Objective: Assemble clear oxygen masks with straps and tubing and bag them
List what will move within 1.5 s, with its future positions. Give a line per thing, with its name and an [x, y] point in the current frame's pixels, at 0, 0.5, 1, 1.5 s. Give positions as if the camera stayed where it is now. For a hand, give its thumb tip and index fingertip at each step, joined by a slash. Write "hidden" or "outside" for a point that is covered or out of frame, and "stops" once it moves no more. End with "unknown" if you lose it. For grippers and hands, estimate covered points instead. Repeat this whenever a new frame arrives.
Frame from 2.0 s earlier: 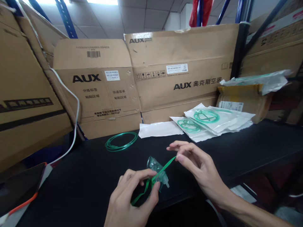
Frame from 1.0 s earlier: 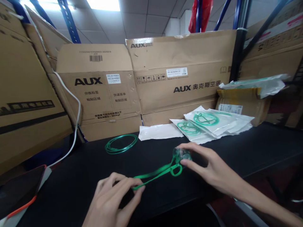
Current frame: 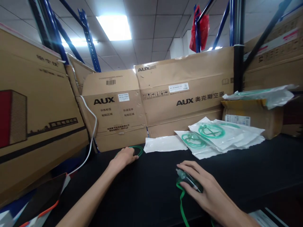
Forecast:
clear oxygen mask with green strap: [188, 180] [188, 169] [165, 192] [166, 193]
coiled green tubing: [134, 151] [156, 185] [154, 189] [155, 193]
left hand: [139, 156]/[137, 152] [167, 188]/[171, 188] [140, 203]/[148, 200] [145, 210]/[151, 215]
right hand: [182, 181]/[175, 168] [183, 168]/[179, 159] [166, 201]/[157, 184] [167, 201]/[158, 188]

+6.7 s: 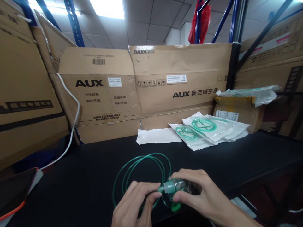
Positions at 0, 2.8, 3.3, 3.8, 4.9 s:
clear oxygen mask with green strap: [178, 189] [179, 187] [179, 187] [175, 184] [172, 191]
right hand: [168, 197]/[170, 192] [168, 193]/[171, 187] [169, 199]/[170, 190] [170, 196]/[168, 180] [170, 206]/[165, 186]

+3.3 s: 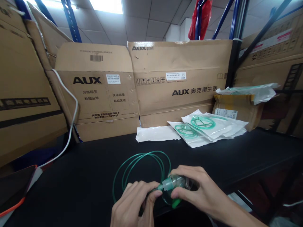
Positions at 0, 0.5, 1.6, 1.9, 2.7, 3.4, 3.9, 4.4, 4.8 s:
clear oxygen mask with green strap: [178, 183] [174, 180] [171, 187] [171, 187] [176, 183] [177, 186] [176, 187] [175, 184] [165, 161]
right hand: [167, 195]/[169, 186] [169, 191]/[167, 176] [169, 201]/[164, 182] [169, 203]/[164, 184] [168, 191]/[168, 182] [168, 198]/[169, 189] [168, 200]/[169, 190] [172, 195]/[168, 178] [174, 170]/[166, 174]

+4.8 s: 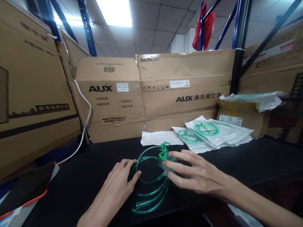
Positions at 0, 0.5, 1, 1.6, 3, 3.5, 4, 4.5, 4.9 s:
clear oxygen mask with green strap: [168, 164] [171, 169] [173, 163] [173, 167] hidden hidden [198, 161] [206, 158] [205, 157]
coiled green tubing: [151, 178] [156, 182] [153, 184] [155, 183] hidden hidden [192, 187] [209, 177] [217, 178]
white and clear packaging bag: [161, 138] [161, 138] [161, 138] [161, 138] [161, 138] [162, 138] [159, 149] [159, 151] [160, 152]
left hand: [138, 170]/[137, 163] [150, 205]/[148, 190] [157, 156]/[158, 157] [153, 157]/[156, 157] unknown
right hand: [176, 172]/[168, 176] [181, 180]/[172, 177] [170, 194]/[162, 187] [171, 171]/[166, 155] unknown

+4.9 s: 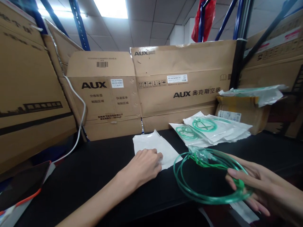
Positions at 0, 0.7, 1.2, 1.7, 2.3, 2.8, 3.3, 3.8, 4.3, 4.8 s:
clear oxygen mask with green strap: [200, 155] [179, 159] [177, 158] [175, 160] [170, 162] [160, 160] [154, 162] [150, 162] [148, 164] [146, 165]
coiled green tubing: [211, 177] [183, 182] [177, 183] [175, 183] [168, 180] [160, 169] [158, 173] [154, 171] [152, 167] [149, 168]
white and clear packaging bag: [155, 149] [153, 155] [157, 155] [155, 163] [151, 168] [149, 163] [148, 169] [151, 170] [152, 172] [155, 173]
left hand: [159, 162]/[161, 162] [163, 153]/[168, 153] [172, 162]/[178, 157] [172, 168]/[179, 160] [168, 164]/[175, 160] [171, 166]/[179, 163] [169, 167]/[176, 162] [171, 165]/[177, 160] [172, 168]/[179, 163] [170, 170]/[179, 163]
right hand: [221, 172]/[214, 169] [195, 177]/[188, 155] [181, 164]/[179, 151] [190, 172]/[179, 166] [192, 196]/[181, 181] [177, 187]/[170, 188] [189, 175]/[175, 173] [181, 177]/[167, 170] [170, 179]/[162, 177] [171, 196]/[160, 190]

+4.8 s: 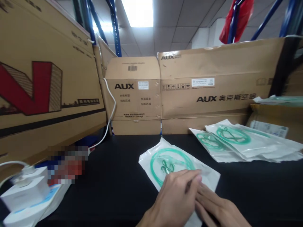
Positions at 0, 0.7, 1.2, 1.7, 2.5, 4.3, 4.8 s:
clear oxygen mask with green strap: [169, 166] [185, 169] [229, 120] [251, 128] [255, 128] stops
coiled green tubing: [172, 170] [184, 173] [230, 121] [254, 131] stops
white and clear packaging bag: [179, 175] [185, 177] [233, 125] [258, 133] [264, 135] stops
white and clear packaging bag: [213, 145] [213, 145] [213, 145] [213, 145] [215, 144] [199, 158] [177, 138]
oxygen mask with coiled green tubing: [209, 141] [209, 141] [209, 141] [209, 141] [210, 139] [203, 160] [207, 163]
right hand: [197, 205]/[184, 194] [199, 210]/[186, 186] [263, 130]/[246, 119] [256, 144]/[253, 134] [220, 136]/[220, 130] [233, 186]/[220, 170] unknown

